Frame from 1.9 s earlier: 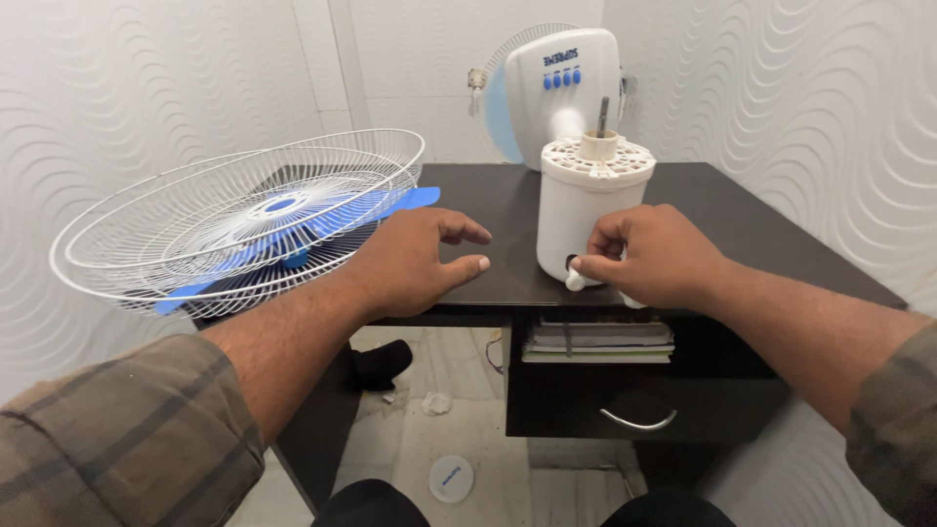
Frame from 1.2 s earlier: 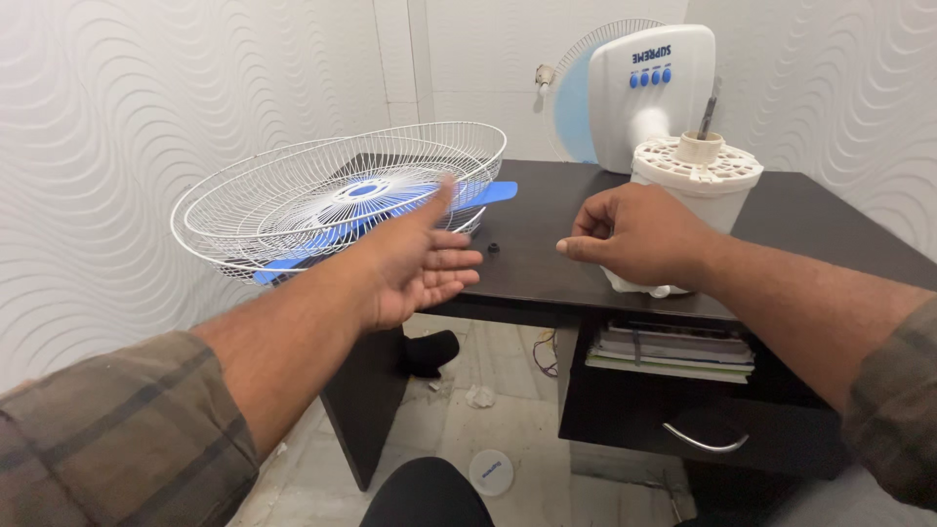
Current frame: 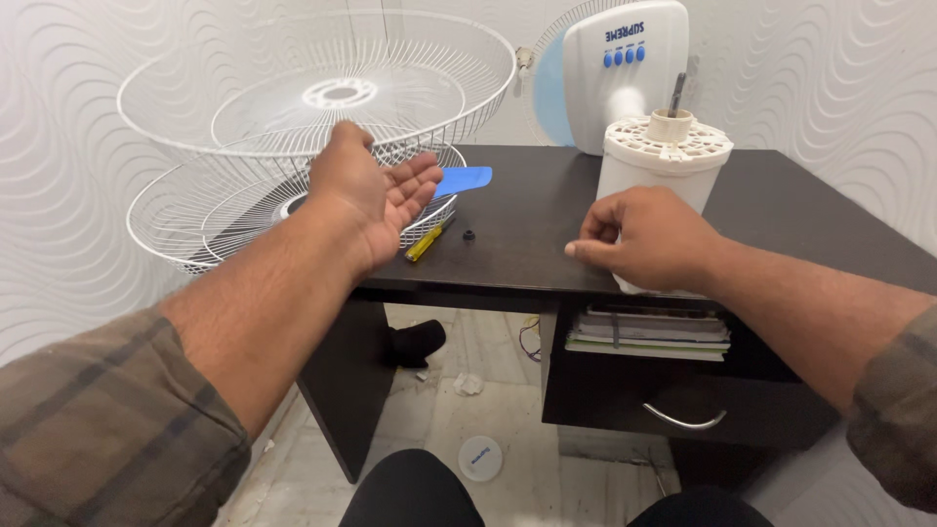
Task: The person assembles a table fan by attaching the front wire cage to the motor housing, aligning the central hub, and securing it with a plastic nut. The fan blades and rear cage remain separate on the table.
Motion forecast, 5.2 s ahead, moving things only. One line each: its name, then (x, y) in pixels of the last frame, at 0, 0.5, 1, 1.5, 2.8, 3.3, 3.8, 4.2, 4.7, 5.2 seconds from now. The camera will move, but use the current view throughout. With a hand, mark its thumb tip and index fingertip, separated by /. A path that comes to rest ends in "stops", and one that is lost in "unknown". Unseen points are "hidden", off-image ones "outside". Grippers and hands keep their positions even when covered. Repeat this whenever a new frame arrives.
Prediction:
white wire fan cage with perforated hub: (335, 95) (478, 37) (637, 58) (700, 116) (698, 145) (692, 142) stops
white plastic ring nut: (630, 285) (736, 230) (846, 172) (908, 194) (922, 241) (912, 241) (935, 229) outside outside outside
left hand: (363, 138)/(404, 158) (407, 81)/(444, 123) (443, 55)/(489, 128) (473, 52)/(505, 146) (465, 87)/(463, 106) (443, 56)/(474, 100) (452, 77)/(477, 100) (448, 65)/(441, 86) (467, 96)/(445, 107) (445, 90)/(446, 110)
right hand: (572, 254)/(595, 256) (667, 188)/(682, 210) outside/(851, 110) outside/(865, 113) outside/(882, 127) outside/(858, 131) outside/(897, 152) outside outside outside

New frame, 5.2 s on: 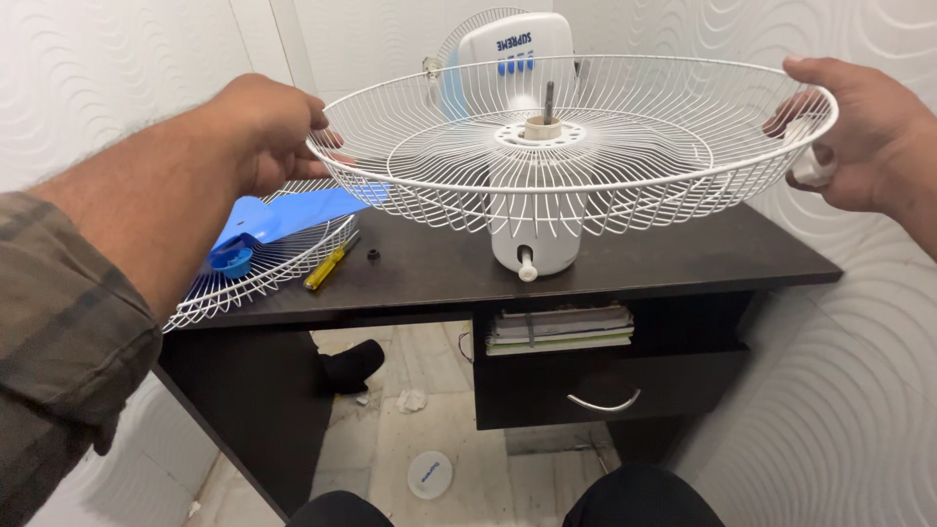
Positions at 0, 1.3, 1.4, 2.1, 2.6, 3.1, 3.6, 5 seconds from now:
white wire fan cage with perforated hub: (550, 139) (550, 138) (549, 140) (550, 137) (550, 137) (547, 137) (549, 135) (542, 86)
white plastic ring nut: (807, 152) (793, 188) (794, 185) (855, 120) (879, 133) (866, 128) (855, 130) (808, 145)
left hand: (319, 108)/(327, 128) (320, 100)/(355, 149) (327, 104)/(368, 151) (373, 53)/(370, 33) (405, 225)/(421, 214) (380, 222)/(389, 219) (385, 134)/(400, 123) (290, 9)/(326, 84)
right hand: (800, 60)/(777, 96) (829, 67)/(730, 125) (822, 67)/(728, 127) (797, 28)/(826, 34) (786, 99)/(771, 97) (769, 90)/(783, 87) (789, 60)/(807, 64) (782, 71)/(743, 115)

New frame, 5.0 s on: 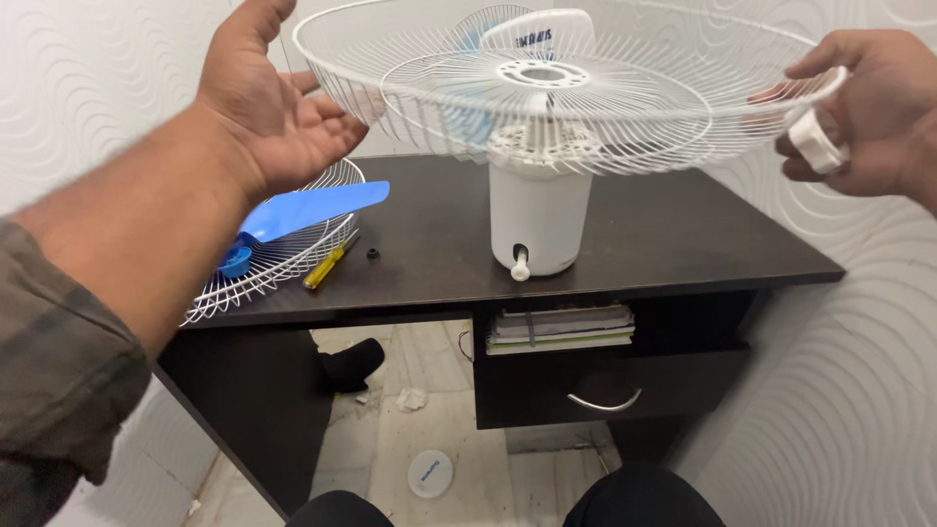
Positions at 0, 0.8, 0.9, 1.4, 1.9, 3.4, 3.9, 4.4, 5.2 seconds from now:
white wire fan cage with perforated hub: (548, 79) (543, 91) (541, 86) (544, 60) (523, 56) (531, 160) (537, 142) (531, 129) (545, 141)
white plastic ring nut: (817, 142) (811, 135) (814, 132) (758, 143) (773, 136) (758, 231) (745, 235) (749, 218) (764, 227)
left hand: outside/(328, 74) (267, 22)/(364, 40) (250, 5)/(369, 46) outside/(362, 23) (292, 22)/(352, 32) (286, 124)/(350, 124) (299, 160)/(328, 147) (304, 136)/(313, 113) (276, 85)/(333, 132)
right hand: (792, 66)/(751, 112) (834, 14)/(753, 86) (847, 14)/(750, 90) (834, 22)/(773, 70) outside/(769, 64) (750, 151)/(698, 179) (765, 164)/(706, 177) (822, 92)/(710, 159) (808, 97)/(710, 166)

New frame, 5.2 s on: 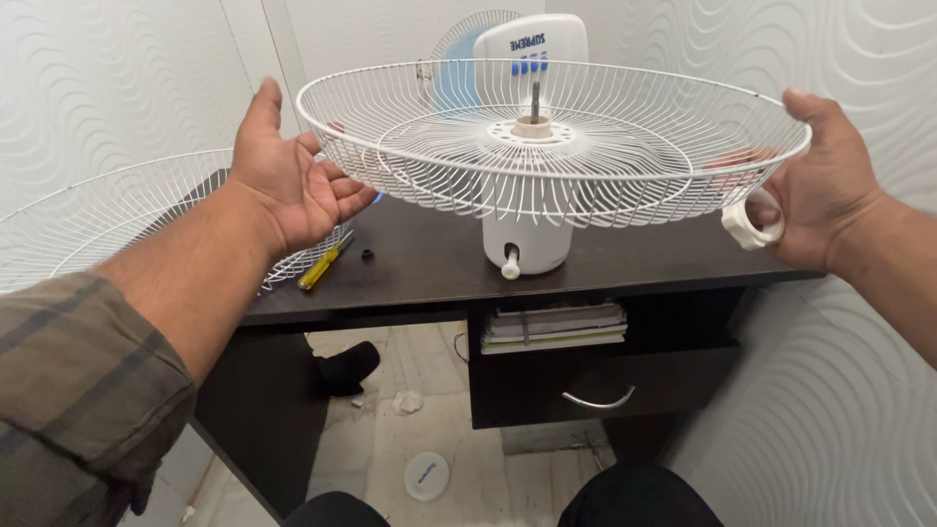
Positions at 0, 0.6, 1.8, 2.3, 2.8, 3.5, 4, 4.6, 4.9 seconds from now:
white plastic ring nut: (753, 218) (746, 216) (758, 191) (787, 179) (773, 168) (724, 202) (698, 213) (704, 215) (709, 211)
left hand: (279, 89)/(334, 135) (289, 78)/(344, 114) (306, 108)/(353, 135) (305, 88)/(342, 108) (325, 110)/(355, 124) (306, 88)/(362, 136) (299, 78)/(370, 115) (293, 109)/(334, 144) (289, 100)/(325, 150)
right hand: (790, 92)/(699, 161) (851, 66)/(699, 129) (843, 47)/(733, 117) (843, 44)/(758, 110) (814, 39)/(746, 107) (844, 75)/(688, 94) (855, 82)/(680, 103) (878, 81)/(684, 103) (899, 78)/(685, 100)

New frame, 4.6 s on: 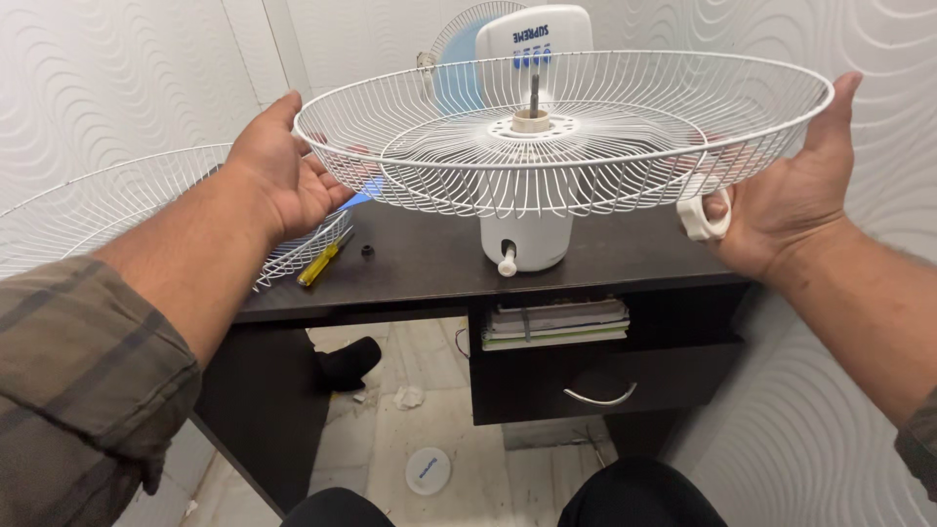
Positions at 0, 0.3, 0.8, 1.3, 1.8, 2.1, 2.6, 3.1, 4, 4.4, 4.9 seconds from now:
white plastic ring nut: (704, 208) (709, 204) (724, 204) (704, 190) (701, 188) (704, 200) (705, 196) (706, 197) (712, 197) (698, 199) (692, 188)
left hand: (288, 102)/(331, 138) (284, 92)/(322, 144) (239, 89)/(337, 143) (295, 82)/(367, 113) (291, 107)/(340, 137) (291, 94)/(357, 126) (295, 94)/(358, 115) (292, 85)/(367, 115) (262, 90)/(329, 134) (257, 89)/(315, 135) (296, 90)/(332, 109)
right hand: (883, 69)/(684, 93) (904, 66)/(685, 90) (842, 84)/(690, 106) (856, 68)/(720, 63) (842, 76)/(705, 109) (871, 86)/(710, 116) (857, 76)/(701, 89) (856, 67)/(700, 75) (849, 79)/(718, 99) (858, 79)/(705, 73) (853, 76)/(706, 72)

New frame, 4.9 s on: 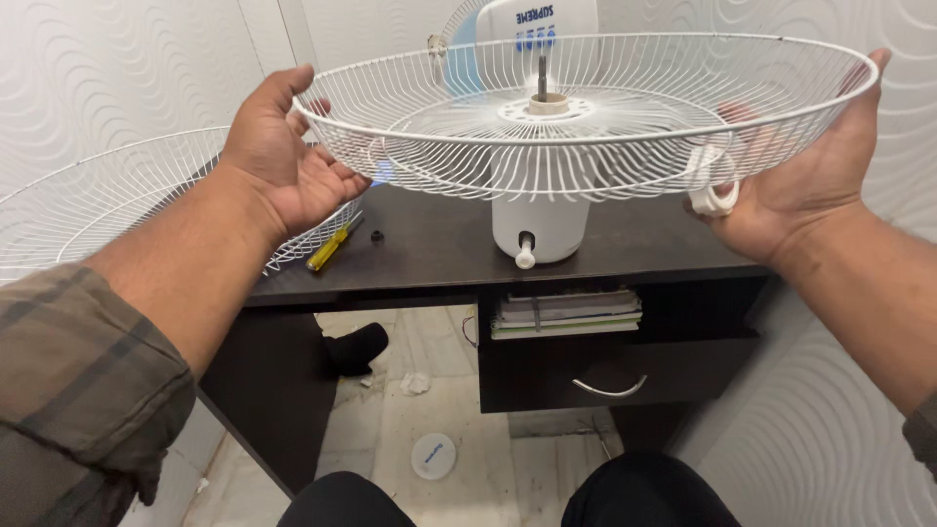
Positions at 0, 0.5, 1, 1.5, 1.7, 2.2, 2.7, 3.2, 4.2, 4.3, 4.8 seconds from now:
white plastic ring nut: (712, 180) (751, 178) (753, 177) (732, 195) (728, 200) (728, 181) (756, 178) (748, 180) (731, 175) stops
left hand: (306, 72)/(342, 93) (267, 88)/(335, 125) (254, 78)/(338, 128) (285, 76)/(365, 108) (297, 76)/(378, 104) (272, 61)/(356, 105) (249, 63)/(381, 118) (249, 93)/(363, 177) (343, 89)/(388, 104) (347, 84)/(379, 110) (330, 101)/(346, 135)
right hand: (892, 63)/(731, 58) (874, 35)/(729, 74) (915, 47)/(746, 70) (915, 88)/(744, 87) (921, 77)/(730, 88) (884, 58)/(722, 70) (864, 86)/(745, 121) (915, 56)/(757, 86) (926, 59)/(751, 40) (932, 58)/(754, 34) (929, 50)/(758, 40)

